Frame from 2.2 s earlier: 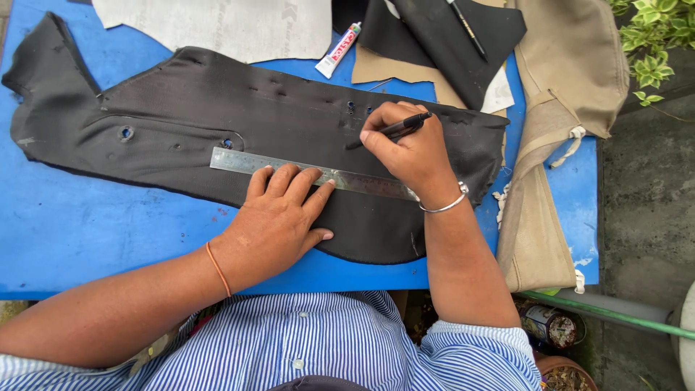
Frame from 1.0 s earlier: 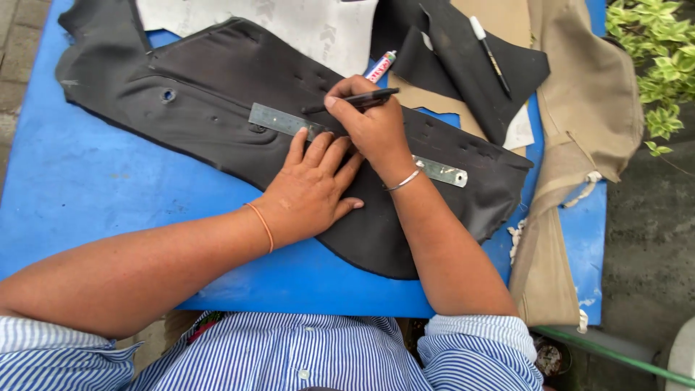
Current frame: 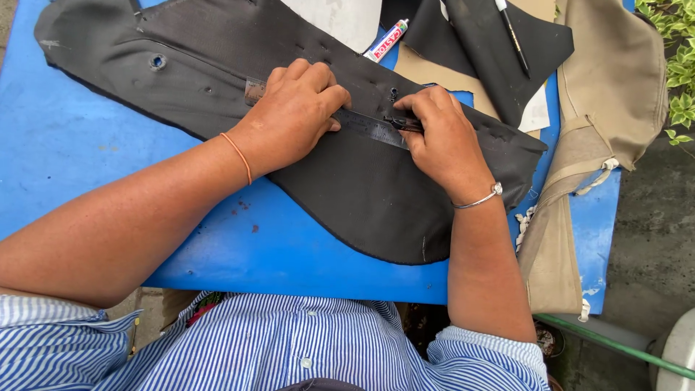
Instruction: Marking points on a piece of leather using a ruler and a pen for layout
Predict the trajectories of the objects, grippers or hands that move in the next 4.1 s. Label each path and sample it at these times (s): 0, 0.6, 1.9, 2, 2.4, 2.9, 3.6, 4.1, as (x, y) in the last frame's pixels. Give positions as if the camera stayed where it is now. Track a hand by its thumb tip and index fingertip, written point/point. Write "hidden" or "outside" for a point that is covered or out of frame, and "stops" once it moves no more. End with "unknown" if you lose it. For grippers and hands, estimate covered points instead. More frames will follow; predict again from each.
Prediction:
steel ruler: (356, 123) (362, 111) (366, 106) (366, 108) (363, 111) (358, 115) (370, 102) (371, 112)
black pen: (408, 125) (410, 131) (393, 142) (393, 142) (395, 140) (404, 141) (405, 139) (397, 145)
left hand: (333, 126)/(343, 104) (336, 105)/(348, 109) (330, 88)/(339, 76) (324, 85)/(333, 74) (311, 97)/(321, 93) (304, 104)/(313, 108) (321, 66)/(323, 84) (311, 95)/(306, 111)
right hand: (408, 133)/(398, 109) (414, 122)/(407, 125) (397, 129)/(399, 130) (397, 130)/(398, 130) (404, 129)/(399, 122) (414, 137)/(394, 124) (419, 122)/(411, 120) (404, 127)/(397, 124)

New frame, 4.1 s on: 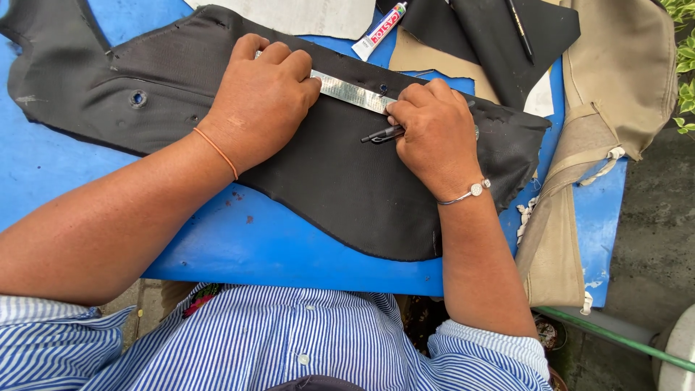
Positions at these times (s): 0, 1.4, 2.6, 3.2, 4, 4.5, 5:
black pen: (391, 133) (282, 14) (384, 33) (382, 41) (376, 54) (361, 52) (482, 86)
left hand: (301, 80)/(296, 97) (359, 162)/(357, 99) stops
right hand: (399, 114)/(391, 111) (254, 21)/(254, 24) (347, 33)/(352, 38) (352, 47)/(349, 49) (358, 61)/(358, 45) (348, 52)/(344, 49) (471, 84)/(468, 77)

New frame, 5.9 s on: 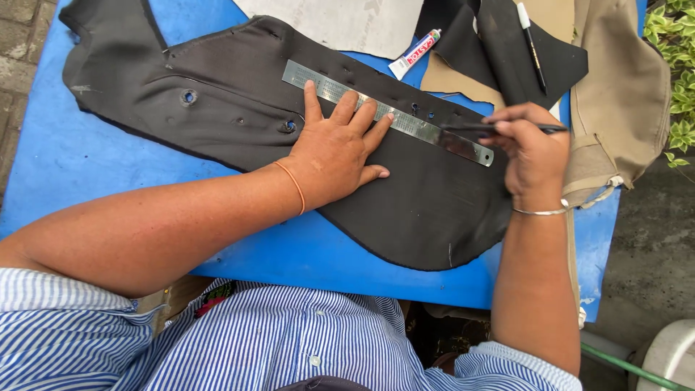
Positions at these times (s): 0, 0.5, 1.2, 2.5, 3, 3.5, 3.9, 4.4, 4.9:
steel ruler: (388, 115) (385, 121) (385, 119) (385, 123) stops
black pen: (504, 128) (407, 66) (496, 121) (508, 134) (401, 80) (429, 101) (522, 145) (352, 67) (484, 126)
left hand: (389, 175)/(392, 113) (386, 175)/(390, 118) (382, 175)/(385, 123) stops
right hand: (499, 126)/(495, 121) (395, 65)/(392, 57) (490, 116)/(486, 109) (505, 129)/(503, 123) (389, 78)/(386, 74) (422, 100)/(415, 96) (520, 142)/(512, 140) (345, 66)/(338, 64) (476, 125)/(469, 120)

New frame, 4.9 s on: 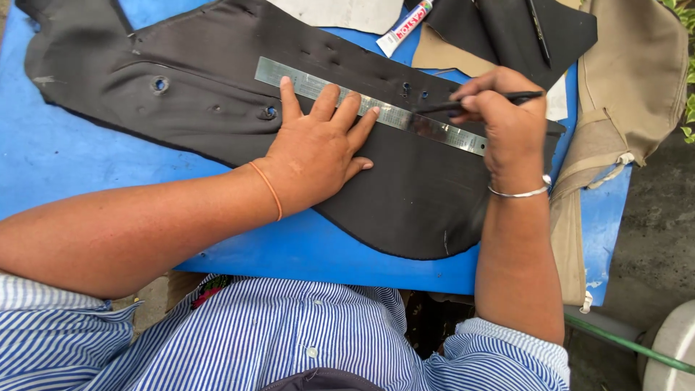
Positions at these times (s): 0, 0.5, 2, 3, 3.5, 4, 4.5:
black pen: (478, 103) (471, 113) (500, 119) (515, 119) (489, 115) (478, 119) (450, 119)
right hand: (468, 102)/(461, 97) (462, 110)/(456, 106) (475, 116)/(472, 123) (498, 117)/(496, 127) (457, 104)/(463, 101) (449, 114)/(452, 116) (423, 111)/(427, 113)

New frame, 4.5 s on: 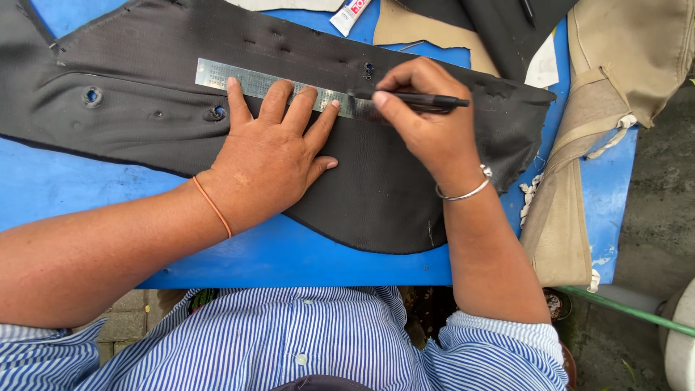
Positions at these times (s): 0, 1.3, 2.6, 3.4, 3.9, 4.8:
black pen: (410, 99) (299, 47) (268, 41) (484, 87) (481, 90) (478, 92)
right hand: (380, 93)/(384, 94) (281, 49)/(269, 38) (255, 45)/(246, 36) (474, 87)/(464, 89) (459, 89)/(450, 90) (461, 91)/(451, 93)

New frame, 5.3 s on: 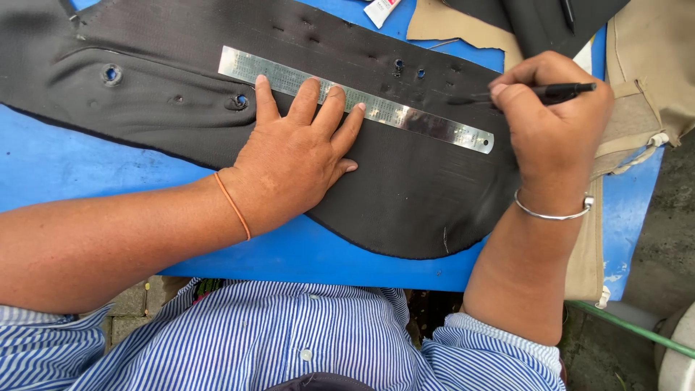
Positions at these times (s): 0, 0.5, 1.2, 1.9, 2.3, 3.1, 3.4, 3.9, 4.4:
black pen: (523, 93) (482, 98) (492, 98) (449, 100) (444, 101) (450, 98) (441, 99) (446, 98) (489, 98)
right hand: (504, 90)/(494, 90) (458, 94)/(453, 91) (477, 96)/(468, 100) (426, 94)/(422, 93) (432, 93)/(429, 97) (437, 93)/(434, 94) (421, 89)/(421, 85) (431, 88)/(430, 89) (477, 88)/(467, 93)

